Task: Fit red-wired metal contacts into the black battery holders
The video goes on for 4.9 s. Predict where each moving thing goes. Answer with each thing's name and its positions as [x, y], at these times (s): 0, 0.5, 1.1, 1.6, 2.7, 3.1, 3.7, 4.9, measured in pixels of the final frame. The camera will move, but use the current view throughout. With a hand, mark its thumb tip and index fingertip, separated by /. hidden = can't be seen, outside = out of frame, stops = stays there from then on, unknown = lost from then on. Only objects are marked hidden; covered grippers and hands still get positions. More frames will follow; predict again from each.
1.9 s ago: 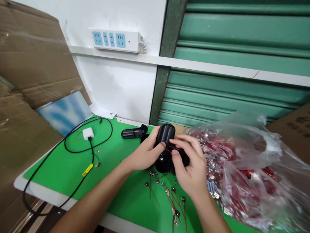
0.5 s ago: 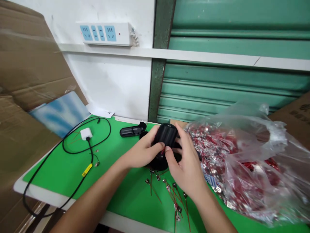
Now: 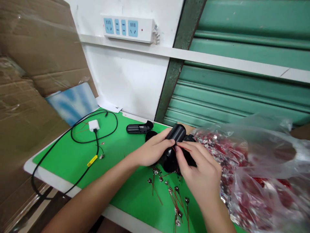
red-wired metal contact: [176, 144] [178, 146] [176, 145] [176, 145] [176, 144] [177, 156] [174, 152] [174, 147]
left hand: [176, 141]/[183, 136] [173, 137]/[179, 136] [174, 139]/[180, 139] [173, 140]/[179, 138] [172, 140]/[179, 137] [178, 147]/[181, 138] [177, 147]/[178, 140] [171, 139]/[179, 134]
right hand: [179, 147]/[176, 145] [180, 147]/[177, 148] [179, 146]/[176, 148] [179, 146]/[175, 147] [178, 148]/[173, 145] [181, 150]/[193, 125] [178, 149]/[185, 129] [178, 148]/[175, 149]

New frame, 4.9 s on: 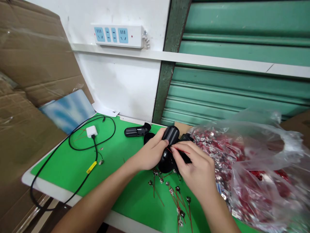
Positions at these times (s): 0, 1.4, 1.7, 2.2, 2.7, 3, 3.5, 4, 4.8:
black battery holder: [168, 146] [176, 142] [174, 142] [170, 141] [166, 146] [167, 148] [166, 149] [166, 148] [168, 144]
red-wired metal contact: [171, 147] [176, 151] [175, 150] [174, 147] [172, 147] [170, 148] [169, 148] [169, 148] [171, 147]
left hand: [168, 139]/[175, 134] [178, 146]/[177, 135] [176, 144]/[177, 134] [172, 140]/[177, 131] [167, 136]/[173, 134] [167, 137]/[173, 141] [167, 136]/[173, 137] [167, 135]/[173, 135] [167, 144]/[175, 135]
right hand: [175, 148]/[172, 149] [179, 150]/[189, 127] [180, 148]/[185, 125] [175, 149]/[172, 148] [175, 147]/[174, 150] [173, 149]/[171, 150] [173, 149]/[170, 150] [174, 149]/[171, 150] [175, 148]/[169, 148]

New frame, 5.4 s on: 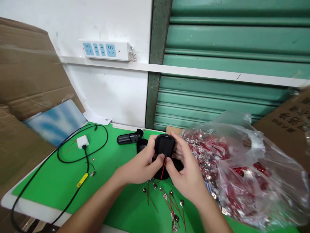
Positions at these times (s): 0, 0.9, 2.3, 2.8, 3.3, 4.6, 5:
black battery holder: hidden hidden [154, 152] [154, 152] [154, 152] [156, 144] [158, 160]
left hand: [164, 153]/[167, 142] [164, 152]/[165, 139] outside unknown
right hand: [167, 157]/[169, 133] [166, 153]/[165, 132] [159, 152]/[153, 150] [154, 155]/[151, 152] [158, 153]/[152, 148] [166, 148]/[162, 144] [165, 148]/[167, 138]

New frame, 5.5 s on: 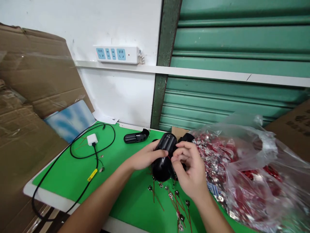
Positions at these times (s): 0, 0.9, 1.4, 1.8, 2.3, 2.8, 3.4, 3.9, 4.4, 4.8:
black battery holder: [164, 155] [162, 151] [162, 152] [162, 153] [163, 154] [164, 154] [166, 152] [170, 153] stops
left hand: [171, 154]/[174, 148] [163, 141]/[166, 137] [164, 152]/[167, 138] [163, 154]/[169, 139] [164, 154]/[171, 144] [165, 155]/[170, 140] [162, 153]/[173, 139] [166, 155]/[173, 145] [167, 154]/[170, 149] [167, 154]/[170, 149]
right hand: [173, 154]/[176, 145] [168, 153]/[162, 151] [169, 152]/[165, 148] [169, 154]/[169, 142] [170, 153]/[172, 142] [170, 154]/[167, 147] [171, 153]/[178, 139] [168, 154]/[174, 132] stops

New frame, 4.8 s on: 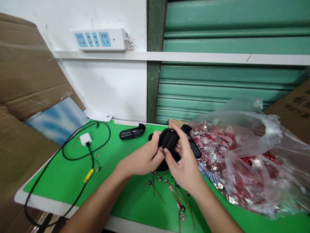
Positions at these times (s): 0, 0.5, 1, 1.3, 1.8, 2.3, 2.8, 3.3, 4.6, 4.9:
black battery holder: [167, 145] [143, 128] [138, 124] [139, 124] [151, 143] [155, 144] [156, 145] [155, 152] [162, 146] [163, 146]
red-wired metal contact: hidden [149, 178] [152, 175] [149, 177] [168, 137] [171, 137] [172, 138] [159, 150] [163, 150] [164, 153]
left hand: [165, 148]/[167, 143] [142, 126]/[143, 121] [138, 123]/[136, 118] [138, 122]/[138, 117] [152, 142]/[165, 133] [154, 141]/[167, 135] [157, 144]/[170, 138] [157, 139]/[164, 142] [164, 147]/[164, 134] [164, 148]/[165, 136]
right hand: [166, 147]/[170, 125] [165, 151]/[164, 141] [162, 189]/[160, 195] [161, 181]/[158, 188] [178, 141]/[176, 145] [177, 138]/[178, 138] [178, 137]/[175, 138] [163, 149]/[161, 151] [168, 147]/[172, 126] [165, 148]/[169, 126]

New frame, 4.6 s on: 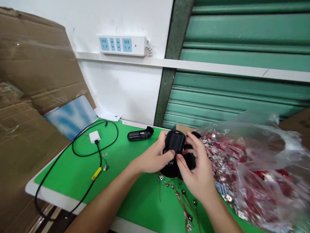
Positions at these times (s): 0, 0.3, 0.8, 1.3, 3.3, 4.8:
black battery holder: hidden hidden hidden hidden [176, 155] [158, 134]
left hand: [176, 153]/[175, 140] [176, 155]/[176, 142] [175, 151]/[177, 141] [176, 149]/[175, 138] outside/[143, 217] [149, 121]/[148, 127]
right hand: [179, 153]/[185, 133] [176, 154]/[181, 133] [176, 153]/[179, 136] [178, 151]/[182, 133] [175, 151]/[173, 149] [166, 157]/[173, 157]

